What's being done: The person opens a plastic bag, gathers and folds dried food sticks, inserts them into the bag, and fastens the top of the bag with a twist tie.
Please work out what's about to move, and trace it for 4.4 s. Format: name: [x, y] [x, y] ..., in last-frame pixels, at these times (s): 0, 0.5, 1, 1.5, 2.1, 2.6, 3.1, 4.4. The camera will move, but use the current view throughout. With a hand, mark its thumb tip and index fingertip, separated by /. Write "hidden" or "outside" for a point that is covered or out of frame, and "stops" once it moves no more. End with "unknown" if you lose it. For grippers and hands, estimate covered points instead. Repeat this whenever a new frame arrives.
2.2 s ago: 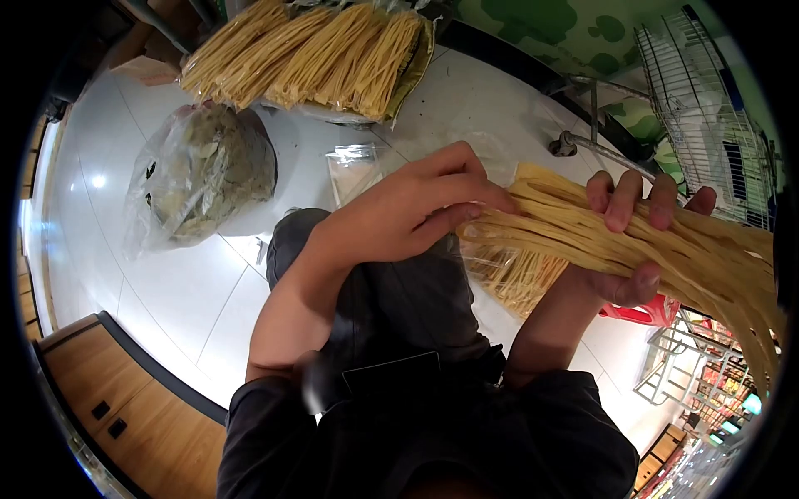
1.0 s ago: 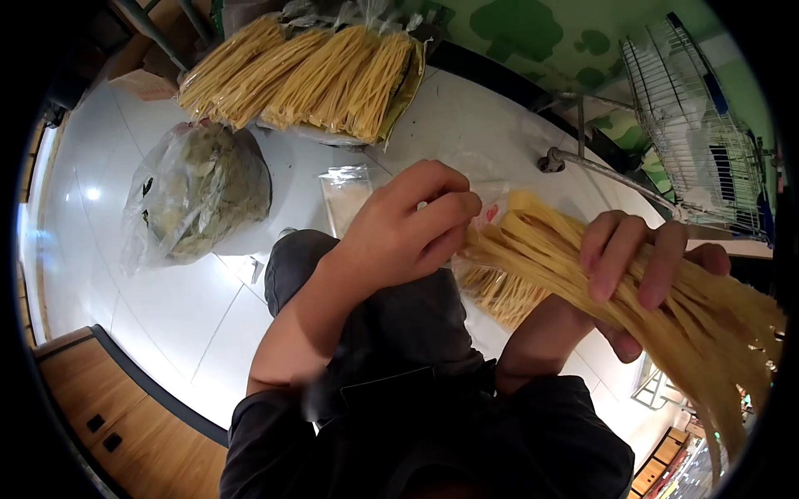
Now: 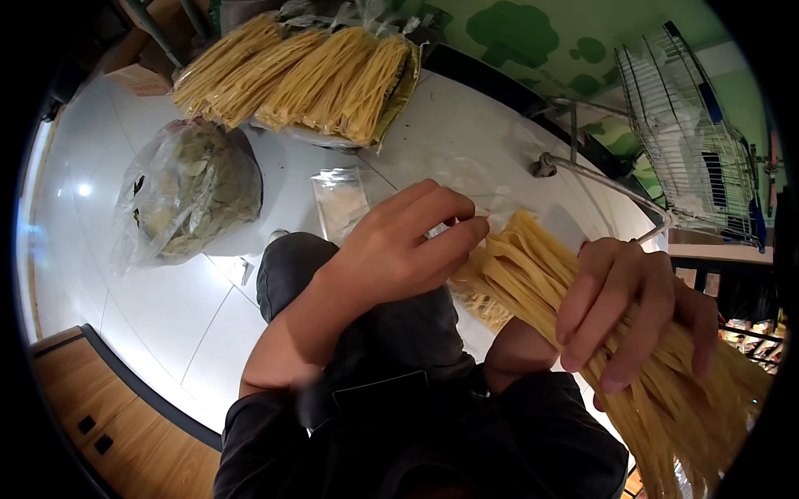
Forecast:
large bundle of dried tofu sticks: [593, 318] [600, 275] [616, 219] [638, 192] [666, 138] [681, 139] [568, 85] [414, 129]
narrow clear plastic bag: [477, 247] [476, 230] [462, 221] [469, 222] [506, 233] [548, 237] [519, 231] [483, 208]
left hand: [449, 234]/[475, 225] [453, 235]/[474, 231] [492, 273]/[491, 135] [514, 271]/[508, 157] [534, 278]/[526, 158] [591, 240]/[587, 126] [575, 185]/[534, 70] [469, 179]/[426, 76]
right hand: [595, 407]/[702, 374] [662, 315]/[706, 258] [649, 271]/[705, 149] [646, 212]/[660, 103] [678, 133]/[687, 90] [739, 203]/[719, 99] unknown

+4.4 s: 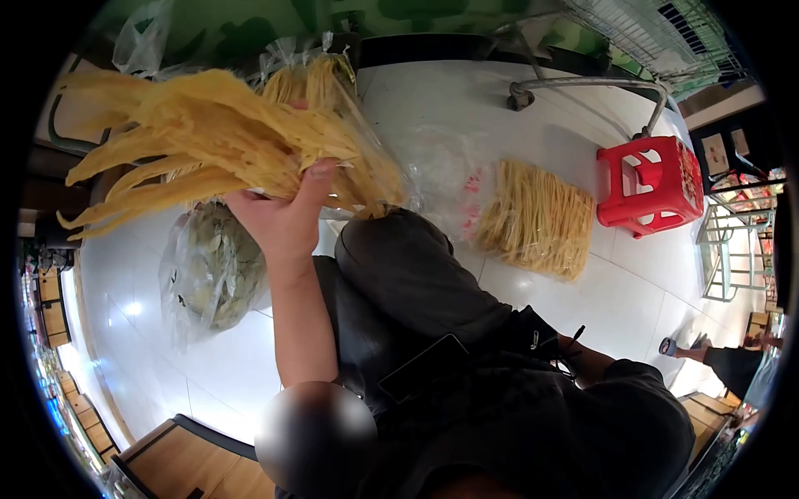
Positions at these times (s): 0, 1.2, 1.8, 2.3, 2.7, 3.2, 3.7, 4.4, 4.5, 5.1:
large bundle of dried tofu sticks: [268, 150] [305, 129] [306, 153] [322, 162] [326, 178] [324, 170] [318, 167] [299, 143] [297, 140] [289, 150]
narrow clear plastic bag: [362, 168] [352, 151] [345, 164] [329, 170] [329, 180] [326, 174] [323, 173] [303, 154] [302, 151] [295, 148]
left hand: [327, 156]/[263, 110] [344, 146]/[291, 102] [314, 142]/[263, 109] [324, 152]/[319, 145] [319, 164]/[315, 157] [318, 173]/[313, 159] [302, 183]/[293, 174] [268, 162]/[264, 159] [265, 161]/[261, 156] [254, 163]/[252, 159]
right hand: [531, 324]/[513, 340] [367, 95]/[360, 93] [354, 122]/[348, 124] [342, 145]/[339, 148] [334, 162]/[332, 160] [332, 162]/[330, 162] [337, 142]/[334, 145] [331, 122]/[329, 118] [326, 113]/[325, 109] [325, 101]/[325, 100]

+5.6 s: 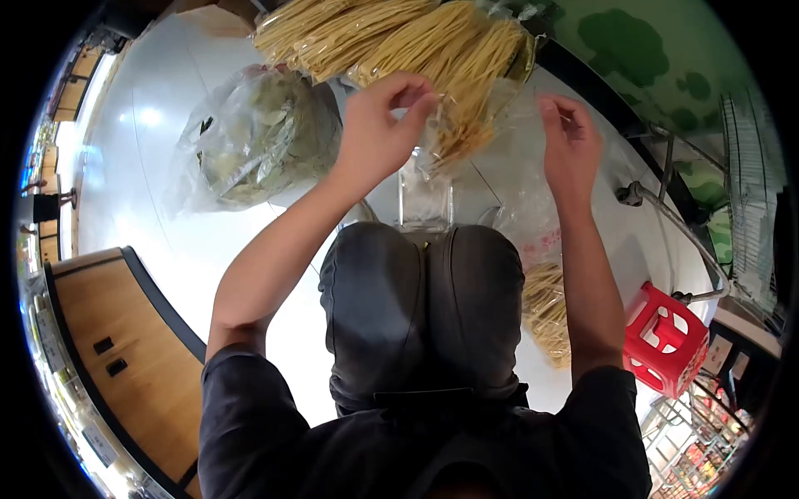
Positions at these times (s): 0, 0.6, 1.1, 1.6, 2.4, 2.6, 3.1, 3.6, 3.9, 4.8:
large bundle of dried tofu sticks: [467, 122] [451, 145] [519, 168] [546, 193] [542, 186] [544, 190] [544, 190] [547, 193] [546, 192] [548, 185]
narrow clear plastic bag: [477, 125] [459, 140] [517, 171] [545, 191] [540, 185] [542, 189] [543, 189] [546, 192] [545, 191] [547, 185]
large clear bag with red print: [539, 272] [539, 272] [554, 269] [565, 276] [566, 280] [568, 280] [568, 281] [580, 286] [571, 282] [555, 279]
left hand: [432, 98]/[428, 90] [464, 110]/[461, 102] [531, 149]/[533, 142] [537, 170]/[535, 166] [528, 169]/[532, 163] [531, 177]/[533, 172] stops
right hand: [548, 106]/[548, 97] [556, 242]/[548, 236] [531, 264]/[527, 257] [546, 271]/[545, 266] [558, 264]/[560, 261] [569, 273]/[565, 264] [569, 262]/[573, 257] [566, 268]/[567, 265] [554, 271]/[551, 264] [579, 255]/[582, 251]

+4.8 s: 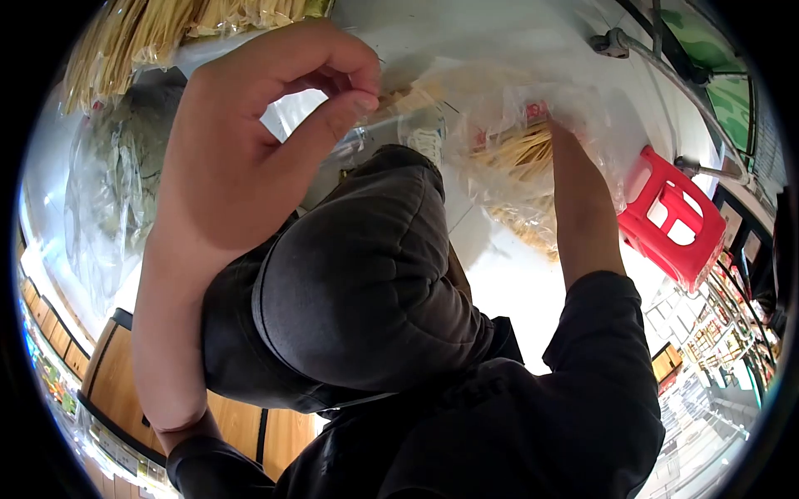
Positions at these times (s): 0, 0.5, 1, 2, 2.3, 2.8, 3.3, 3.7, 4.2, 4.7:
large bundle of dried tofu sticks: [409, 97] [389, 106] [389, 110] [379, 121] [370, 120] [335, 158] [346, 132] [395, 133] hidden hidden
narrow clear plastic bag: [406, 97] [389, 106] [386, 109] [379, 118] [377, 115] [346, 142] [364, 106] [399, 114] [425, 102] [387, 98]
small bundle of dried tofu sticks: [524, 147] [530, 150] [524, 149] [602, 148] [699, 194] [727, 263] [653, 135] [611, 164] [461, 165] [401, 185]
large clear bag with red print: [527, 165] [531, 173] [531, 172] [538, 183] stops
left hand: [353, 106]/[362, 89] [360, 81]/[369, 71] [348, 100]/[353, 85] [332, 104]/[333, 89] [330, 104]/[328, 93] [309, 137]/[307, 129] [302, 118]/[329, 101] [364, 185]/[389, 110] [389, 212]/[430, 127] [361, 205]/[394, 149]
right hand: [554, 125]/[557, 118] [554, 119]/[559, 114] [528, 128]/[524, 120] [633, 116]/[625, 109] unknown

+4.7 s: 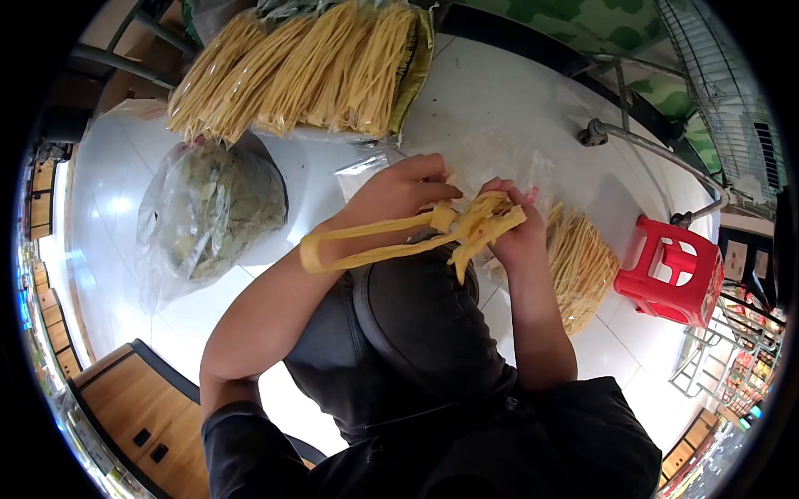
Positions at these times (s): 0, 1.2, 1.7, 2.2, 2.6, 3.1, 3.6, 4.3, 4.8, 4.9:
large bundle of dried tofu sticks: hidden [462, 160] [462, 156] [461, 152] [461, 149] [431, 168] [406, 186] [374, 181] [383, 189] [381, 190]
narrow clear plastic bag: [456, 172] [460, 147] [426, 120] [445, 133] [459, 126] [455, 139] [408, 166] [381, 173] [391, 176] [388, 177]
small bundle of dried tofu sticks: [456, 225] [480, 207] [454, 207] [460, 206] [466, 212] [464, 221] [564, 171] [582, 118] [566, 114] [549, 118]
left hand: [442, 221]/[457, 195] [434, 211]/[465, 188] [448, 225]/[462, 168] [448, 265]/[470, 186] [468, 241]/[483, 173] [463, 237]/[485, 186] [389, 179]/[401, 145] [352, 173]/[381, 151] [372, 184]/[372, 171] [373, 187]/[372, 171]
right hand: [506, 184]/[508, 185] [469, 191]/[442, 182] [506, 180]/[487, 175] [537, 173]/[526, 163] [542, 171]/[528, 161] [525, 165]/[514, 159] [655, 160]/[656, 148] [682, 100]/[695, 91] [622, 67]/[656, 50] [597, 74]/[640, 44]

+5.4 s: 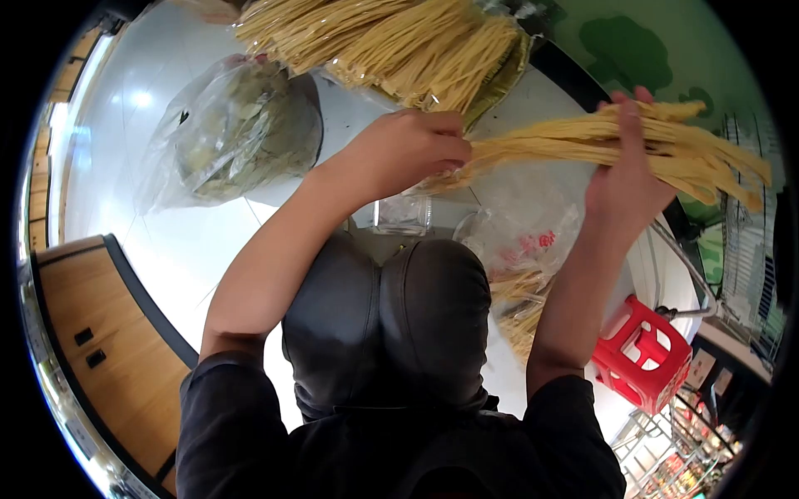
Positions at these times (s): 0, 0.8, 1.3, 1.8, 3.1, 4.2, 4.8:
large bundle of dried tofu sticks: [443, 183] [440, 183] [430, 175] [403, 182] [406, 180] [394, 183] [405, 179]
narrow clear plastic bag: [456, 175] [455, 172] [443, 163] [427, 167] [426, 166] [420, 172] [420, 172]
small bundle of dried tofu sticks: [599, 141] [599, 132] [555, 113] [541, 130] [457, 143] [447, 162] [430, 168]
left hand: [450, 166]/[452, 159] [444, 162]/[455, 161] [449, 153]/[448, 142] [443, 143]/[438, 129] [440, 145]/[434, 131] [428, 147]/[425, 137] [423, 145]/[421, 137]
right hand: [619, 103]/[649, 96] [611, 97]/[642, 85] [561, 76]/[587, 67] [566, 101]/[590, 73] [475, 107]/[467, 94] [470, 159]/[465, 151] [448, 152]/[444, 140]

